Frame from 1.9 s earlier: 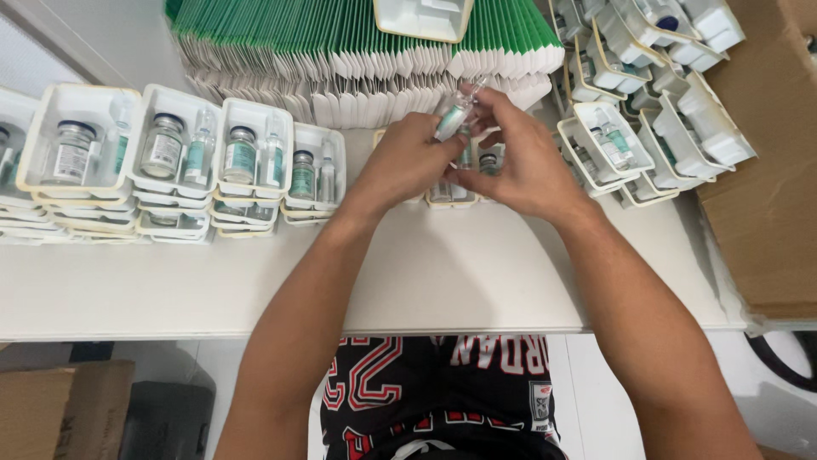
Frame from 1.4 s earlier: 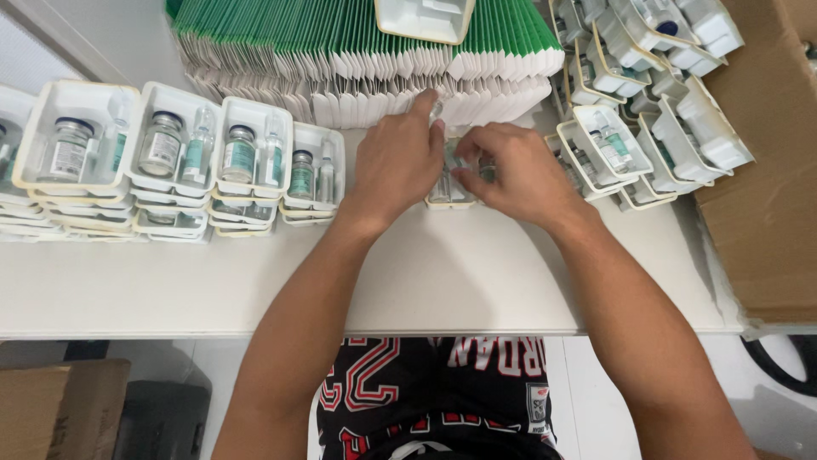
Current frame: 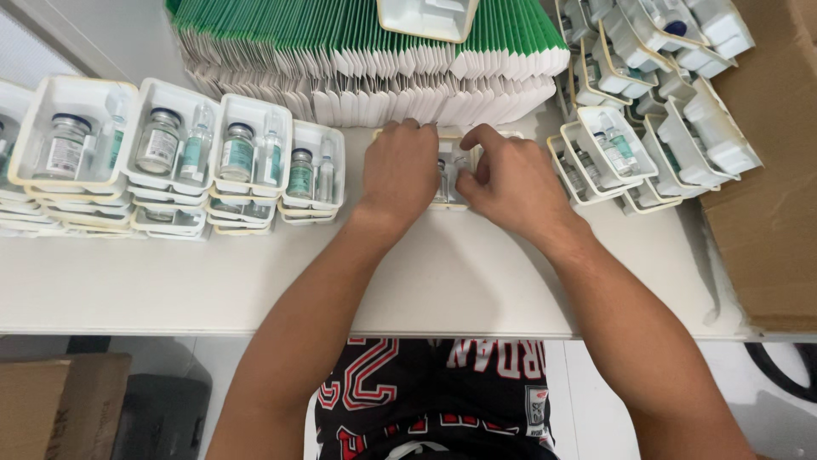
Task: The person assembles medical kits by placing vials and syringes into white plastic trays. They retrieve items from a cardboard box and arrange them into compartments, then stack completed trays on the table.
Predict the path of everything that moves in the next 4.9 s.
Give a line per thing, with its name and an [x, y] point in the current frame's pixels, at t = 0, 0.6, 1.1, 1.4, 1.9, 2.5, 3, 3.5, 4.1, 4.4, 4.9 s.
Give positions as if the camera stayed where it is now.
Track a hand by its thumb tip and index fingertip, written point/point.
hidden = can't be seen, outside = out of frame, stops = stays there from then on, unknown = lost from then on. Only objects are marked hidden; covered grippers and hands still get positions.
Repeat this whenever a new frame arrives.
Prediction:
white tray with vial: hidden hidden [497, 170] [498, 170] [493, 169] [491, 171] [497, 180] [499, 182] [496, 180] [492, 186] [483, 180]
yellow-rimmed tray with vial: hidden hidden hidden [387, 164] [384, 168] [393, 174] [401, 193] [402, 190] [381, 180] [382, 177] [378, 173]
left hand: [423, 165]/[424, 148] [411, 158]/[415, 140] [429, 156]/[429, 134] [470, 173]/[437, 128] [451, 158]/[432, 121] [430, 150]/[418, 144] [410, 161]/[407, 147] [401, 146]/[405, 131] [438, 159]/[439, 126] [459, 188]/[455, 146] [453, 184]/[445, 137]
right hand: [463, 177]/[466, 149] [457, 183]/[454, 171] [487, 153]/[472, 138] [501, 163]/[486, 149] [472, 154]/[454, 127] [495, 151]/[471, 126] [502, 147]/[486, 132] [491, 145]/[485, 133] [477, 143]/[481, 129] [476, 163]/[473, 148] [476, 177]/[475, 149]

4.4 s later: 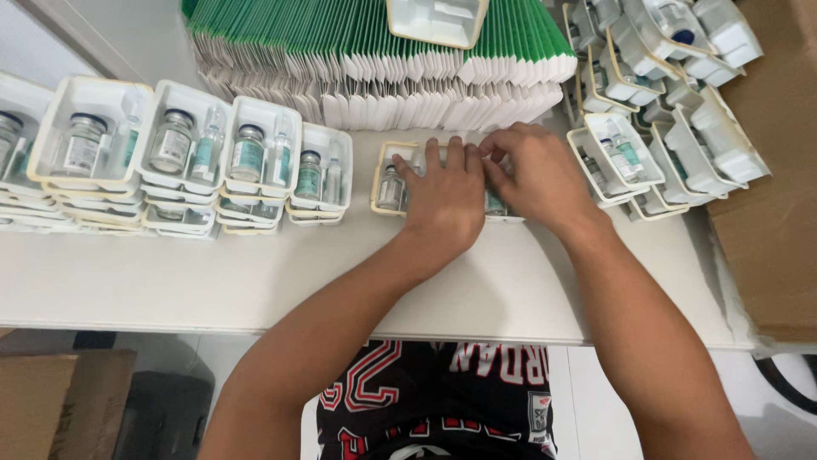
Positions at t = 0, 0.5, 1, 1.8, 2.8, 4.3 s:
white tray with vial: [503, 189] [495, 183] [486, 174] [490, 171] [490, 158] [493, 156]
cream-rimmed tray with vial: [452, 180] [445, 177] [436, 170] [447, 170] [444, 163] [450, 172]
yellow-rimmed tray with vial: [394, 179] [392, 174] [379, 168] [389, 164] [391, 158] [397, 159]
left hand: [469, 191]/[466, 150] [464, 187]/[456, 140] [452, 184]/[446, 134] [419, 159]/[419, 143] [408, 156]/[408, 150] [417, 169]/[416, 152]
right hand: [487, 166]/[485, 151] [488, 180]/[487, 152] [475, 191]/[480, 153] [465, 212]/[467, 171] [473, 205]/[466, 165] [483, 207]/[471, 193]

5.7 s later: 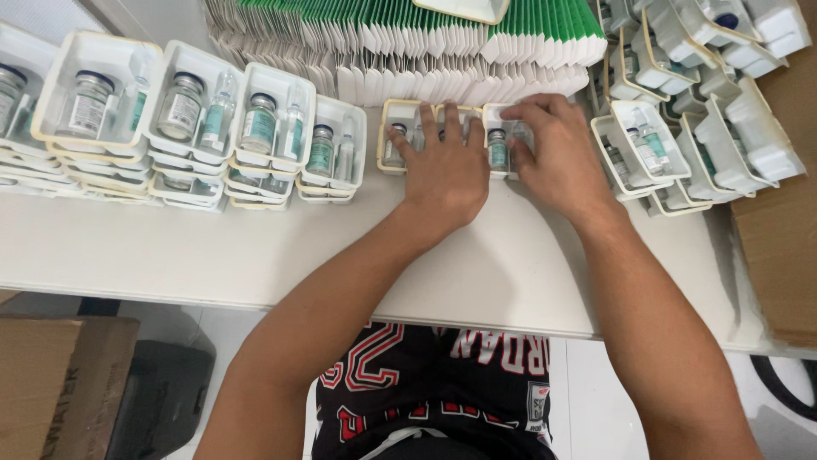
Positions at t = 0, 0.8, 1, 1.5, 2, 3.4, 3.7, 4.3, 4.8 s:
white tray with vial: [507, 141] [502, 141] [514, 149] [501, 143] [501, 143] [501, 143] [501, 143] [498, 157] [609, 100]
stack of nested empty trays: [461, 8] [461, 8] [461, 8] outside outside [467, 41] [376, 35] [400, 44] [413, 25]
left hand: [475, 164]/[468, 119] [484, 156]/[488, 108] [488, 143]/[510, 87] [461, 78]/outside [470, 56]/outside [507, 94]/outside [449, 65]/[319, 1] [461, 67]/[329, 10] [483, 67]/outside
right hand: [516, 145]/[505, 117] [520, 146]/[502, 123] [519, 137]/[507, 106] outside outside [512, 67]/[505, 82] [489, 124]/[498, 99] [481, 203]/[487, 139] [598, 123]/[595, 88]

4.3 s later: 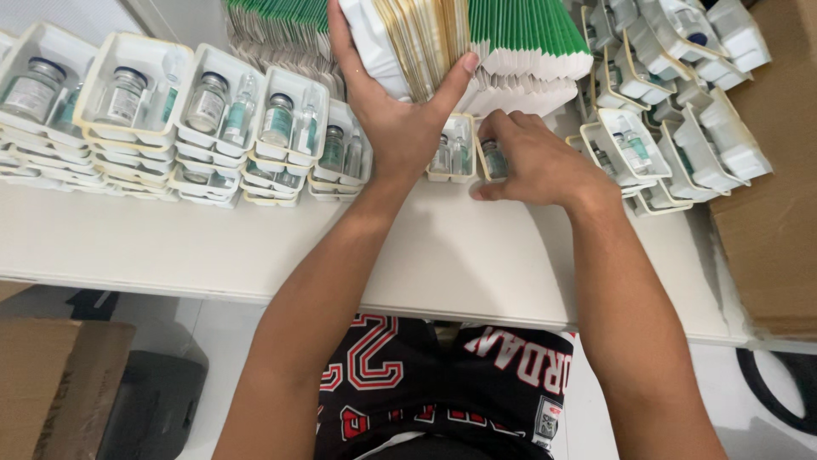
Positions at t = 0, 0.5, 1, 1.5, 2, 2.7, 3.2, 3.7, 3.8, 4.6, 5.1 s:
white tray with vial: [498, 153] [602, 95] [665, 126] [687, 128] stops
cream-rimmed tray with vial: [452, 149] [452, 149] [452, 149] [482, 143] outside outside outside outside outside outside outside
yellow-rimmed tray with vial: hidden hidden hidden hidden hidden [451, 157] outside outside outside outside outside
glass ampoule with teal label: [462, 153] [462, 153] [462, 153] [489, 142] hidden hidden hidden hidden hidden hidden hidden
stack of nested empty trays: [407, 42] [421, 23] [423, 28] [446, 14] [444, 1] [437, 4] [441, 0] [450, 11] [451, 10] [460, 17] [462, 17]
left hand: [466, 62]/[343, 5] [487, 61]/outside [487, 62]/outside [507, 65]/outside [507, 55]/outside [500, 43]/outside [501, 49]/outside [507, 63]/outside [507, 62]/outside [515, 68]/outside [516, 69]/outside
right hand: [482, 197]/[488, 136] [594, 117]/[591, 85] [637, 156]/[629, 119] [502, 177]/[495, 163] [782, 24]/[790, 7] [441, 174]/[441, 156] [801, 65]/[811, 41] outside outside [759, 7]/outside [659, 122]/[668, 96]

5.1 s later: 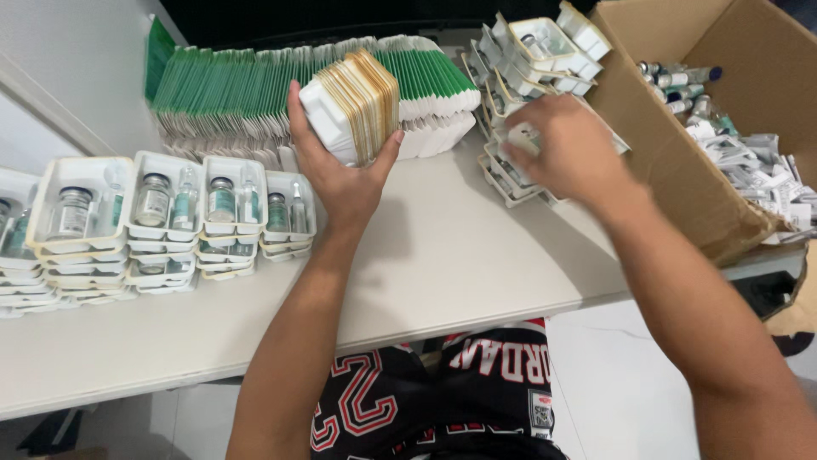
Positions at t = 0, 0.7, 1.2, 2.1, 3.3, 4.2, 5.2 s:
stack of nested empty trays: [349, 109] [372, 119] [387, 153] [395, 135] [404, 155] [359, 134] [407, 165]
empty white plastic tray: hidden hidden hidden hidden hidden [438, 196] [427, 212]
left hand: [400, 136]/[296, 90] [409, 150]/[333, 92] [412, 160]/[370, 115] [426, 158]/[360, 109] [413, 186]/[392, 127] [402, 141]/[337, 102] [433, 190]/[406, 132]
right hand: [515, 150]/[514, 131] [408, 122]/[409, 125] [419, 144]/[416, 154] [441, 132]/[438, 145] [432, 128]/[425, 146] [431, 201]/[430, 199] [421, 142]/[418, 146]

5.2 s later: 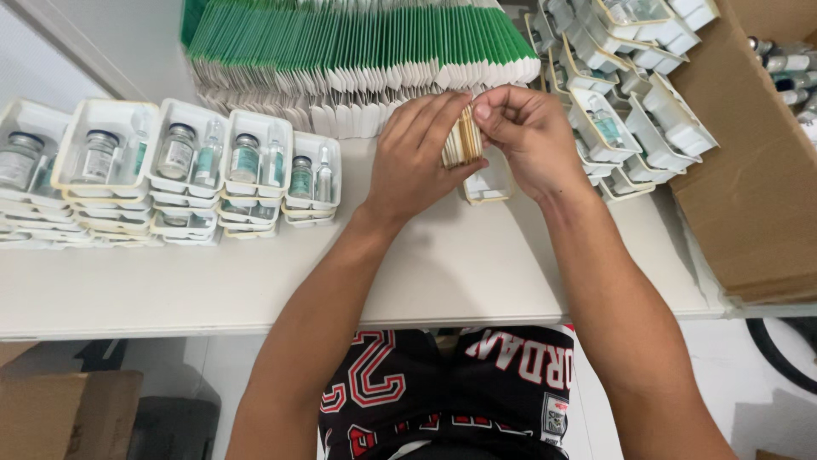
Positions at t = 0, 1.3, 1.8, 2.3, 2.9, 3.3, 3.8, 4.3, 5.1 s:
stack of nested empty trays: [460, 134] [385, 101] [384, 106] [379, 100] [384, 106] stops
empty white plastic tray: [485, 183] [485, 183] [485, 183] [485, 183] [485, 183] [476, 176] [461, 187] [465, 172] [473, 162]
empty white plastic tray: hidden [432, 188] [428, 192] [437, 173] [421, 206] [399, 211] [399, 211] [399, 211] [400, 222]
left hand: [485, 166]/[465, 96] [431, 110]/[354, 66] [431, 113]/[365, 67] [426, 105]/[349, 69] [429, 111]/[361, 71] stops
right hand: [480, 109]/[476, 113] [441, 160]/[443, 155] [436, 217]/[437, 197] [461, 148]/[462, 143] [435, 171]/[433, 164] [479, 151]/[462, 134] [481, 159]/[470, 147] [474, 167]/[486, 156] [409, 247]/[410, 226]

